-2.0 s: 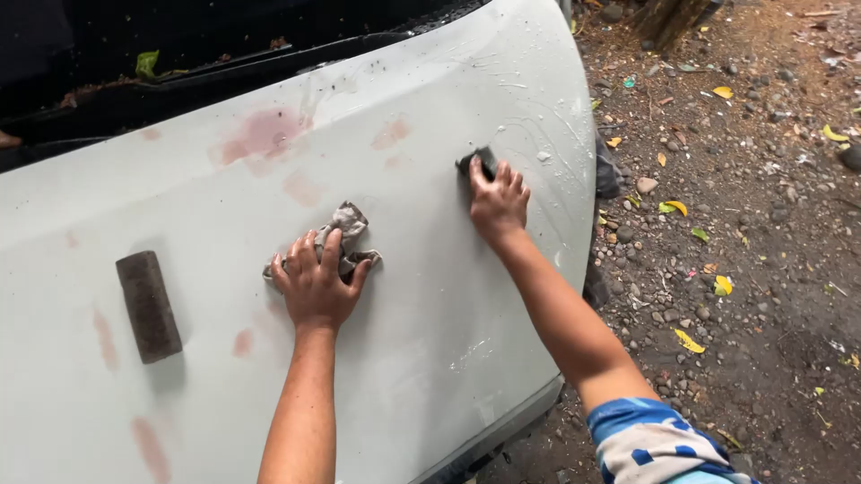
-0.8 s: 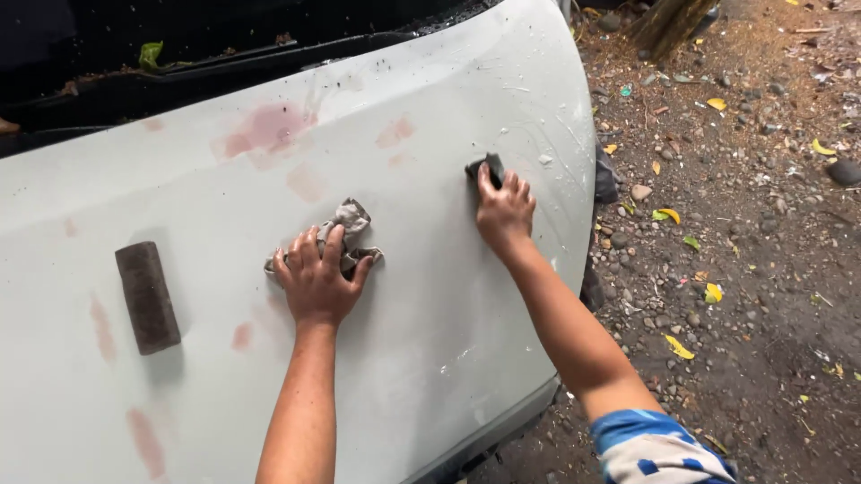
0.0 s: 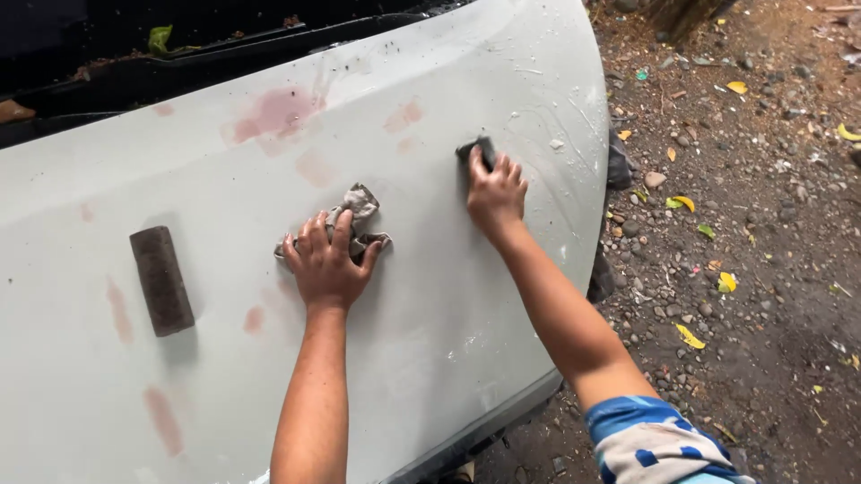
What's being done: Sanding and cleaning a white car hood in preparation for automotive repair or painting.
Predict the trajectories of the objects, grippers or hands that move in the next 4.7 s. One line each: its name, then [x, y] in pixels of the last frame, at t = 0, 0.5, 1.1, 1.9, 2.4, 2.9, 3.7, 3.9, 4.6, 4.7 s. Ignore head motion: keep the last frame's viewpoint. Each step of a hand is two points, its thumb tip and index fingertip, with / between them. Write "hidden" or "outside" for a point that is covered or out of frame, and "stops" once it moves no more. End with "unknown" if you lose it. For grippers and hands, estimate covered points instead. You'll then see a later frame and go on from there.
black sandpaper-wrapped sanding pad: [476, 155] [464, 186] [474, 139] [488, 141] [479, 164] [465, 194] [494, 173] [493, 146] [509, 141] [506, 153]
right hand: [480, 187]/[477, 154] [471, 212]/[466, 183] [473, 171]/[473, 142] [488, 168]/[485, 141] [488, 193]/[481, 161] [471, 219]/[463, 190] [497, 194]/[487, 166] [496, 175]/[492, 143] [508, 177]/[509, 148] [508, 177]/[510, 147]

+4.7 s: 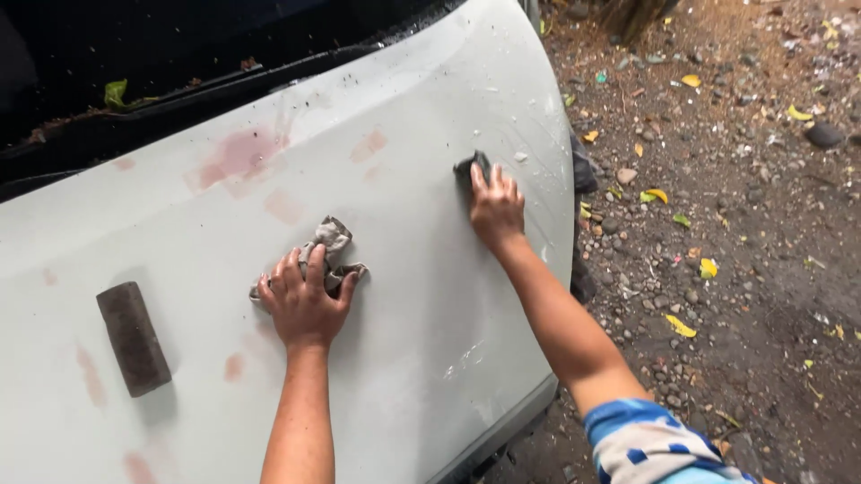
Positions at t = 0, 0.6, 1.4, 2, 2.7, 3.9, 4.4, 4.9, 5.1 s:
black sandpaper-wrapped sanding pad: [472, 171] [472, 208] [474, 210] [489, 166] [492, 180] [458, 181] [451, 167] [415, 216] [472, 167]
right hand: [477, 193]/[475, 164] [479, 230]/[483, 199] [484, 235]/[482, 203] [496, 192]/[496, 160] [506, 203]/[501, 170] [470, 202]/[465, 176] [458, 192]/[458, 160] [440, 230]/[429, 200] [472, 191]/[469, 165]

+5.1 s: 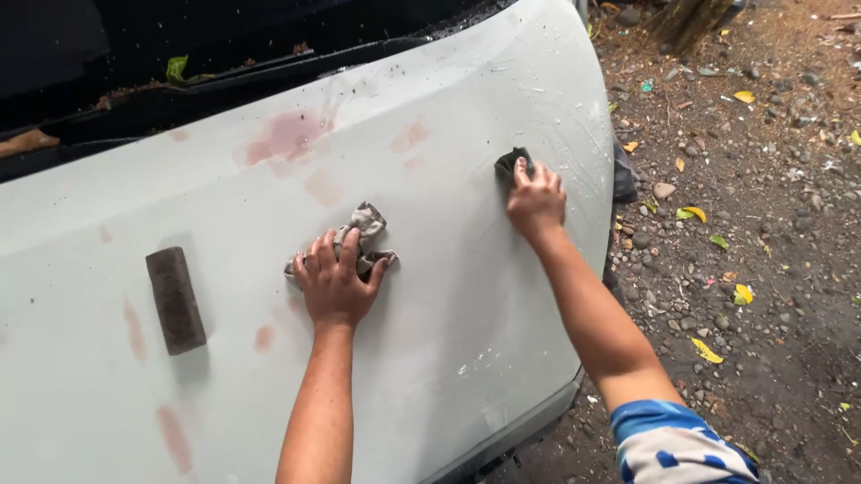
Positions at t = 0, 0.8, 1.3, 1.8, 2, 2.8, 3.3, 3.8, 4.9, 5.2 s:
black sandpaper-wrapped sanding pad: [513, 167] [522, 170] [495, 208] [452, 266] [464, 302] [320, 410] [345, 346] [325, 212] [305, 207] [296, 180]
crumpled gray rag: [355, 241] [355, 239] [352, 239] [347, 230] [355, 237] [366, 307] [328, 248] [490, 176] [485, 185] [487, 188]
left hand: [382, 264]/[352, 233] [382, 262]/[351, 230] [380, 262]/[349, 231] [365, 253]/[350, 223] [363, 267]/[365, 244] [330, 407]/[300, 394] [353, 360]/[354, 333] [350, 231]/[325, 198] [310, 212]/[297, 187] [307, 201]/[298, 175]
right hand: [510, 191]/[510, 165] [519, 196]/[530, 164] [501, 234]/[503, 204] [462, 292]/[461, 257] [464, 312]/[474, 277] [371, 419]/[346, 382] [322, 255]/[325, 236] [472, 193]/[489, 174] [471, 197]/[487, 183] [472, 197]/[487, 184]

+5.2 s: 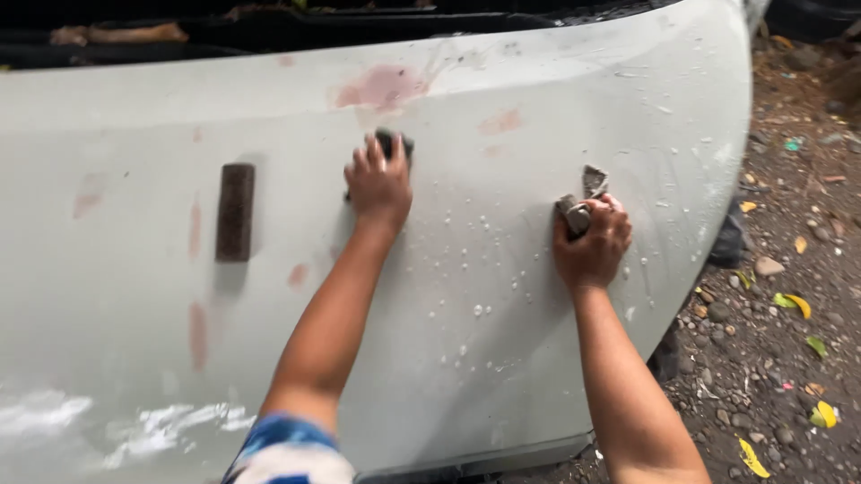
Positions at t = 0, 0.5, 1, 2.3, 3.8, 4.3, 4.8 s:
black sandpaper-wrapped sanding pad: [390, 149] [398, 177] [374, 129] [404, 182] [390, 185] [353, 137] [371, 142]
left hand: [395, 173]/[393, 144] [405, 196]/[408, 171] [389, 145]/[387, 120] [398, 193]/[402, 165] [385, 197]/[394, 169] [361, 151]/[363, 124] [380, 162]/[379, 131]

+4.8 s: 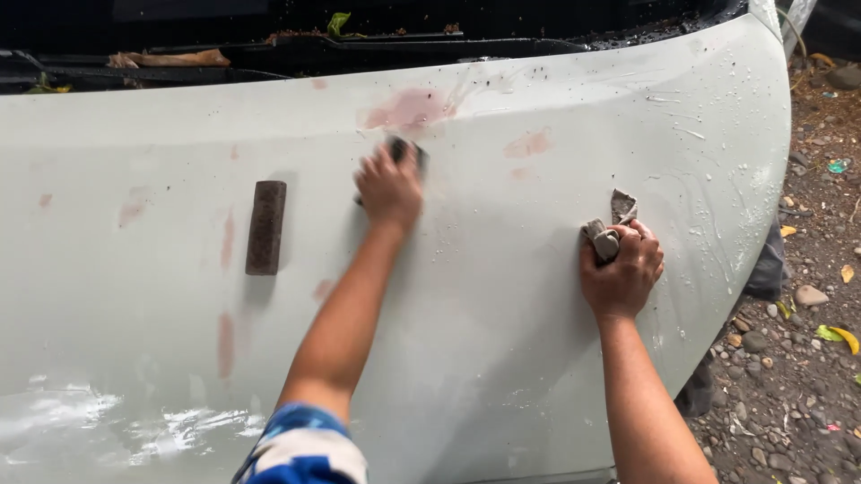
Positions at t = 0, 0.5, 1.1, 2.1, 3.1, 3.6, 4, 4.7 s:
black sandpaper-wrapped sanding pad: [404, 157] [436, 203] [428, 146] [449, 147] [376, 139] [451, 205] [447, 206] [439, 185]
crumpled gray rag: [608, 233] [611, 232] [612, 236] [618, 234] [620, 240] [627, 242] stops
left hand: [411, 176]/[411, 147] [428, 211]/[438, 187] [434, 176]/[439, 150] [445, 170]/[454, 144] [396, 153]/[387, 129] [447, 222]/[463, 200] [436, 209]/[445, 184] [438, 189]/[430, 161]
right hand: [590, 241]/[611, 232] [590, 240]/[613, 231] [594, 243]/[616, 233] [594, 243]/[621, 236] [597, 246]/[622, 240] [606, 252]/[629, 243] stops

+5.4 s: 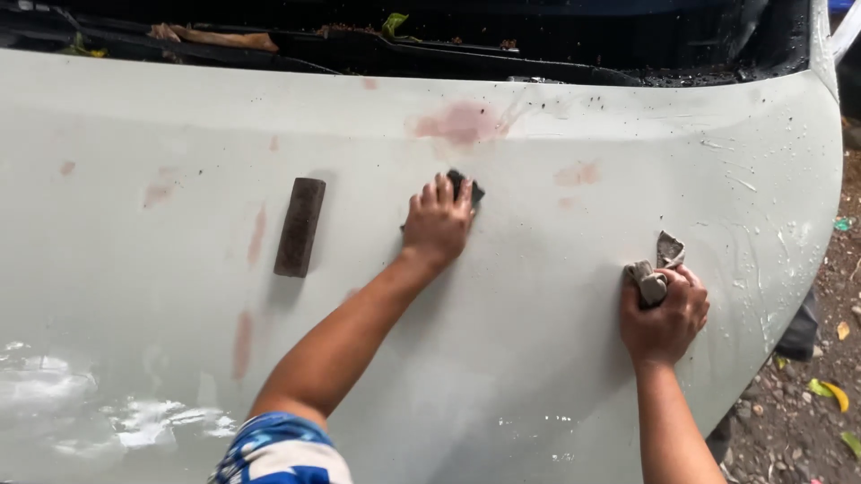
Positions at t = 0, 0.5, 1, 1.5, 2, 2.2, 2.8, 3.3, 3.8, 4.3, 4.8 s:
black sandpaper-wrapped sanding pad: [460, 191] [432, 163] [446, 184] [446, 184] [446, 184] [446, 184] [422, 196] [468, 159] [472, 149] [464, 199] [546, 142]
crumpled gray rag: [654, 274] [654, 282] [675, 264] [504, 0] [645, 91] [645, 164] [616, 167] stops
left hand: [460, 186]/[460, 161] [441, 175]/[440, 147] [280, 176]/[244, 159] [287, 212]/[242, 188] [288, 216]/[243, 191] [291, 214]/[246, 189] [287, 213]/[243, 188] [279, 230]/[254, 196] [268, 240]/[244, 203] stops
right hand: [632, 282]/[656, 279] [632, 287]/[659, 282] [658, 264]/[686, 266] outside [626, 103]/[695, 76] [588, 154]/[618, 142] [438, 219]/[432, 190] [481, 175]/[476, 148] [483, 170]/[483, 141] [485, 220]/[477, 191] [553, 154]/[554, 133]

